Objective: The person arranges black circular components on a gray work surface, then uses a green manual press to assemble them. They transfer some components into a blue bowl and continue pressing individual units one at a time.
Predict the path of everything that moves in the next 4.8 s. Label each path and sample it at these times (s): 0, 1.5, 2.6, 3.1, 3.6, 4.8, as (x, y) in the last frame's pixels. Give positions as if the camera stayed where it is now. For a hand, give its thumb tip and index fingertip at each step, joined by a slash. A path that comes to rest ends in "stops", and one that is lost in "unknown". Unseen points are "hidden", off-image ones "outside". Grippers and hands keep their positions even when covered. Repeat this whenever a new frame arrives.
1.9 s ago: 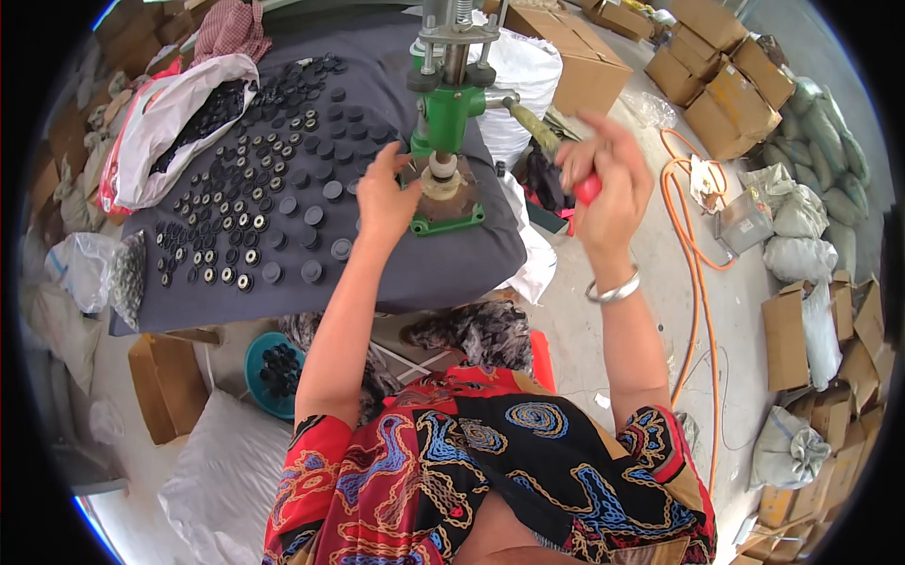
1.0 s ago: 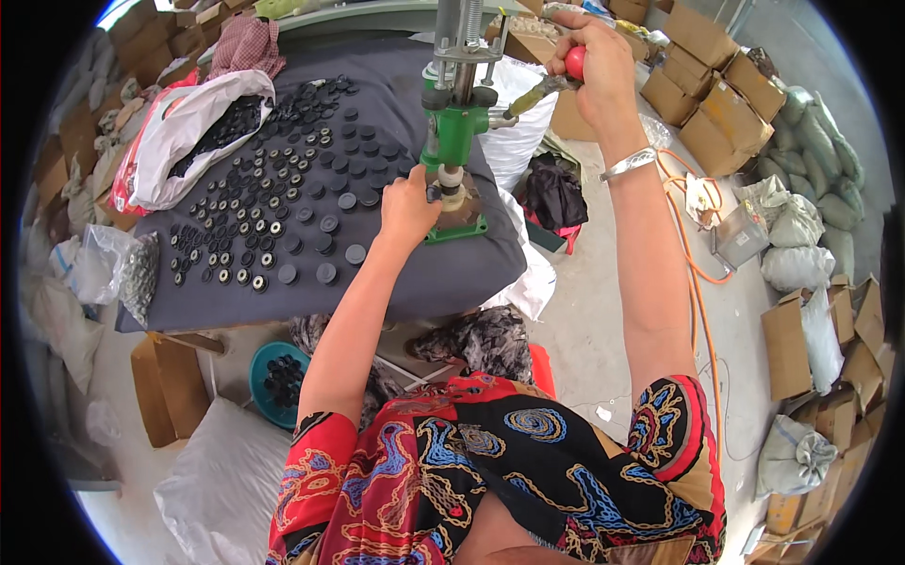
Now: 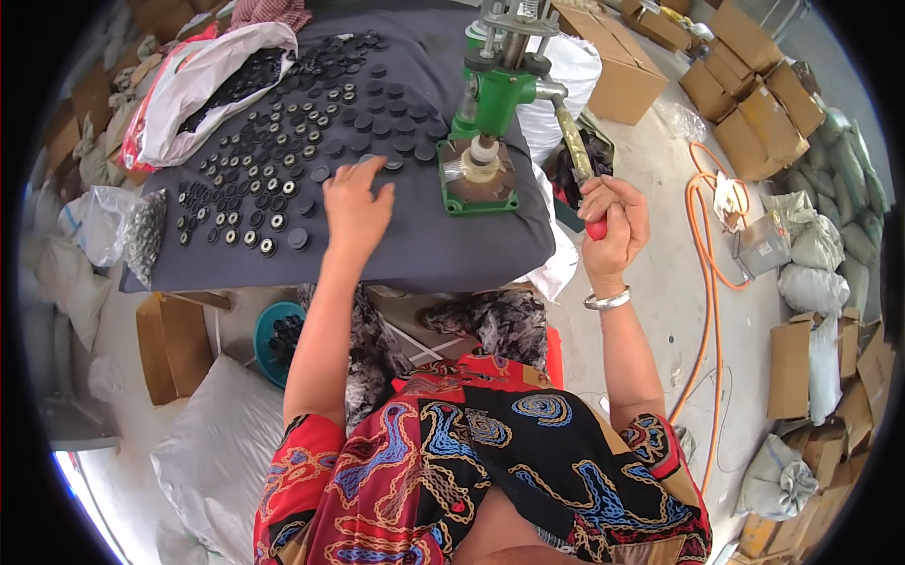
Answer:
press lever with red ball knob: (578, 161) (603, 124) (605, 87) (609, 90) (585, 150) (603, 101)
black round cap: (338, 240) (338, 240) (459, 162) (476, 156) hidden hidden
left hand: (388, 189)/(381, 160) (485, 166)/(455, 121) (464, 174)/(445, 123) (491, 164)/(458, 118) (456, 177)/(434, 129) (352, 220)/(344, 199)
right hand: (617, 204)/(604, 178) (655, 114)/(632, 87) (654, 47)/(627, 21) (659, 55)/(630, 29) (626, 195)/(610, 169) (656, 71)/(627, 47)

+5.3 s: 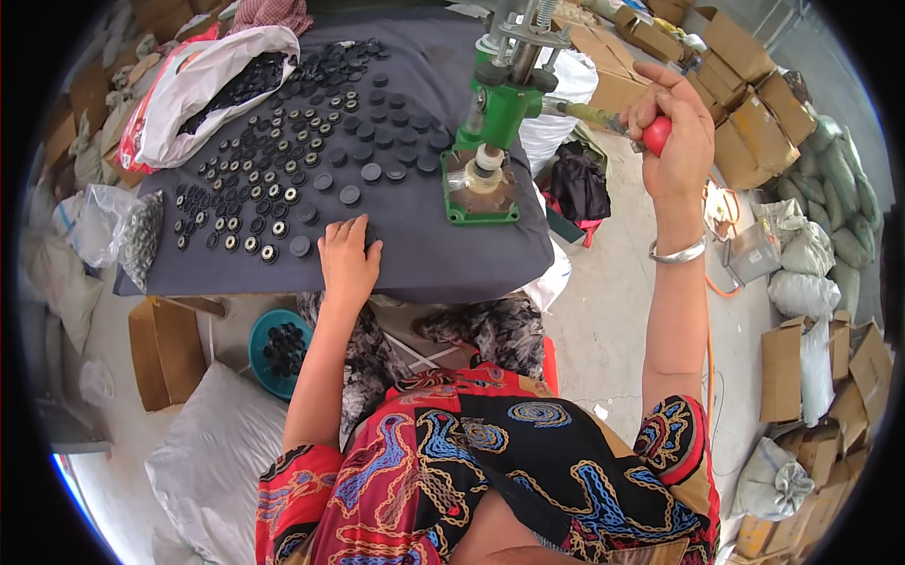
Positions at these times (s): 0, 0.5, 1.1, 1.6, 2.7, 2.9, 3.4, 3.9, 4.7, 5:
press lever with red ball knob: (608, 120) (608, 120) (606, 82) (610, 116) stops
black round cap: hidden (456, 176) (477, 170) (479, 171) hidden hidden hidden hidden hidden hidden
black round cap: (427, 164) (427, 164) (427, 164) (427, 164) (434, 178) (426, 186) (432, 204) (422, 214) (437, 201) (430, 204)
left hand: (374, 247)/(363, 216) (466, 190)/(448, 142) (480, 182)/(463, 135) (497, 181)/(468, 137) (426, 186)/(431, 164) (419, 196)/(424, 171) (425, 221)/(427, 193) (427, 221)/(424, 205) (436, 209)/(438, 190) (432, 218)/(436, 197)
right hand: (662, 95)/(635, 68) (660, 94)/(632, 71) (647, 27)/(622, 16) (661, 84)/(633, 66) (655, 89)/(625, 65) (655, 89)/(626, 64) (659, 89)/(629, 65) (658, 91)/(627, 67) (659, 90)/(629, 64) (663, 93)/(635, 68)

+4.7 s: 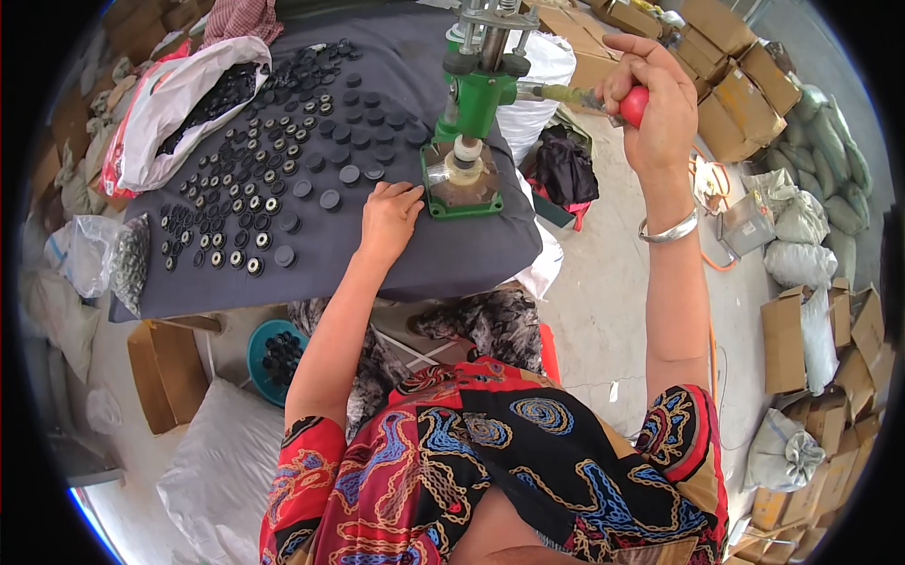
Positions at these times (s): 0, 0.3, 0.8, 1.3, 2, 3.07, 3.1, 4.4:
press lever with red ball knob: (585, 97) (587, 100) (586, 98) (585, 81) (589, 94) (585, 85) (584, 82) (563, 156)
black round cap: (419, 198) (412, 202) (411, 203) (442, 167) (458, 162) hidden hidden hidden
left hand: (419, 206)/(419, 187) (415, 216)/(418, 194) (414, 218)/(413, 195) (446, 181)/(436, 142) (469, 170)/(447, 132) (403, 205)/(396, 177) (403, 206)/(394, 178) (417, 149)/(424, 125)
right hand: (638, 66)/(603, 41) (642, 68)/(611, 44) (641, 67)/(611, 42) (627, 35)/(595, 20) (632, 57)/(600, 41) (630, 40)/(597, 22) (628, 35)/(595, 18) (593, 198)/(575, 186)

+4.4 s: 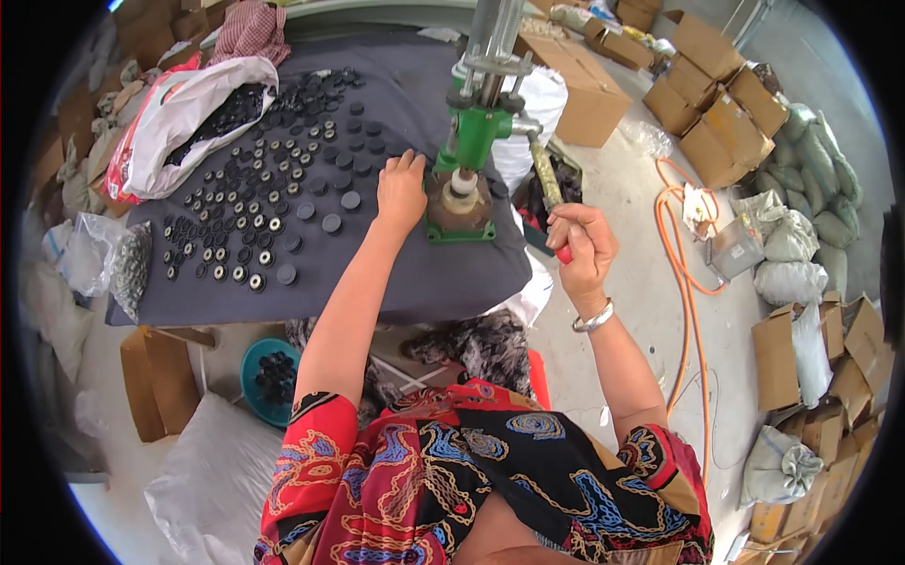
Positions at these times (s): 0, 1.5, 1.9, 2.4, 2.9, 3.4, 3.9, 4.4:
press lever with red ball knob: (549, 186) (571, 135) (549, 189) (571, 140) (570, 132) (571, 131) (570, 114) (563, 161)
black round cap: (382, 183) (382, 183) (399, 185) (420, 188) (442, 191) (451, 188) stops
left hand: (413, 178)/(420, 155) (462, 198)/(442, 163) (418, 191)/(416, 161) (393, 209)/(395, 189) (449, 202)/(439, 163) (459, 197)/(441, 157) stops
right hand: (576, 225)/(559, 214) (609, 101)/(580, 87) (572, 236)/(557, 226) (607, 110)/(577, 98) (611, 96)/(580, 82) (612, 95)/(581, 82) (604, 68)/(576, 54) (609, 160)/(583, 147)

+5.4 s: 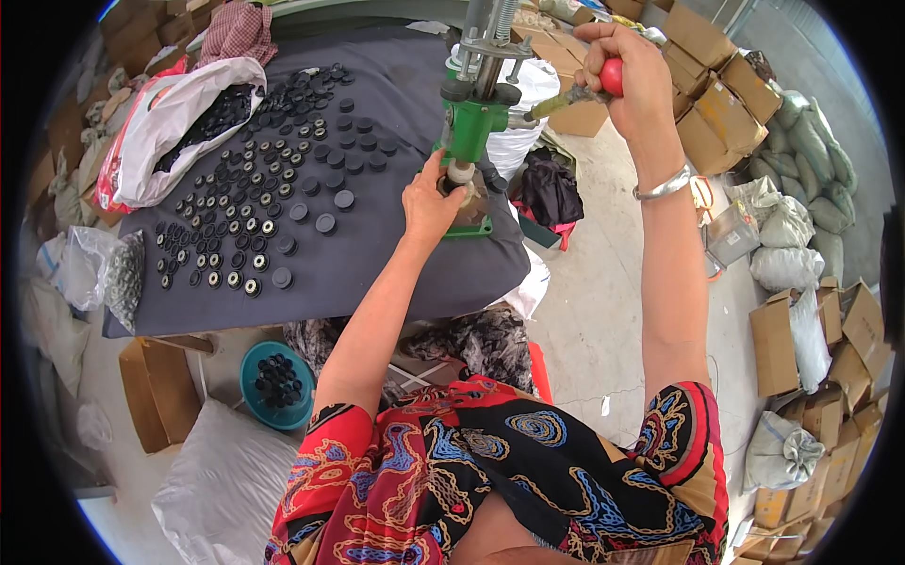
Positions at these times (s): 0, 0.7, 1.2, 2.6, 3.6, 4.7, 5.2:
press lever with red ball knob: (570, 96) (566, 92) (567, 91) (568, 92) (562, 147) (565, 143) (559, 153)
left hand: (464, 190)/(442, 151) (452, 192)/(436, 161) (452, 191)/(441, 169) (456, 191)/(445, 166) (459, 191)/(438, 160) (458, 192)/(435, 153) (461, 194)/(432, 155)
right hand: (605, 48)/(578, 36) (605, 36)/(582, 30) (607, 35)/(583, 32) (609, 34)/(584, 30) (610, 142)/(584, 132) (609, 127)/(582, 113) (600, 164)/(578, 154)

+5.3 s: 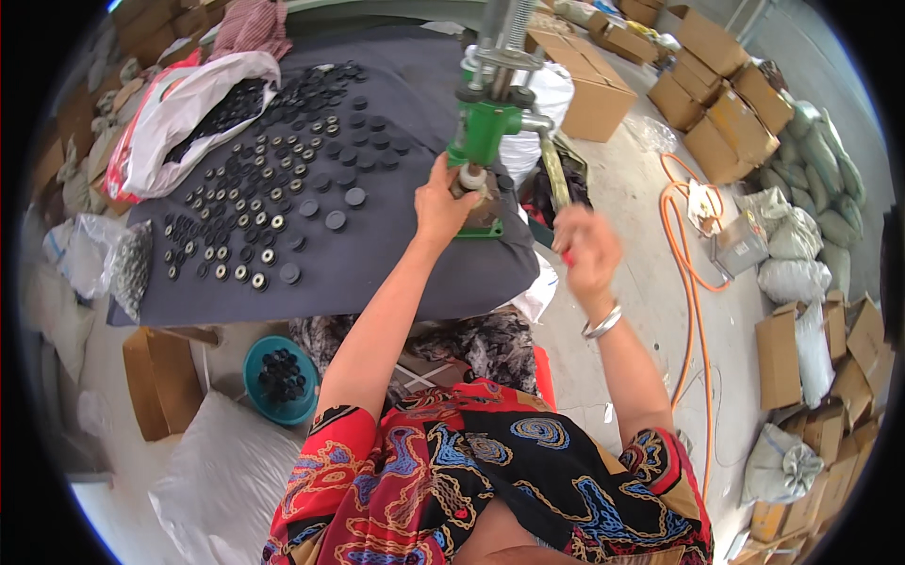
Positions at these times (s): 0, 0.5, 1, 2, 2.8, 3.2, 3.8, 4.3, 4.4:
press lever with red ball knob: (557, 184) (571, 162) (580, 129) (581, 91) (556, 183) (582, 131) (588, 121) (584, 124) (579, 134)
black round cap: (355, 196) (373, 201) (391, 205) (462, 183) hidden hidden hidden hidden hidden
black round cap: (335, 219) (335, 219) (335, 219) (335, 219) (335, 219) (380, 205) (453, 186) (465, 182) (463, 182)
left hand: (477, 194)/(450, 155) (366, 206)/(366, 199) (397, 214)/(392, 197) (467, 192)/(451, 156) (405, 201)/(400, 175) (362, 227)/(366, 207) (455, 198)/(442, 155) (472, 191)/(448, 151) (473, 191)/(448, 151)
right hand: (579, 230)/(561, 225) (607, 171)/(584, 163) (626, 92)/(597, 78) (616, 32)/(592, 22) (580, 230)/(565, 221) (629, 96)/(600, 82) (629, 78)/(600, 66) (628, 89)/(599, 75) (624, 111)/(596, 97)

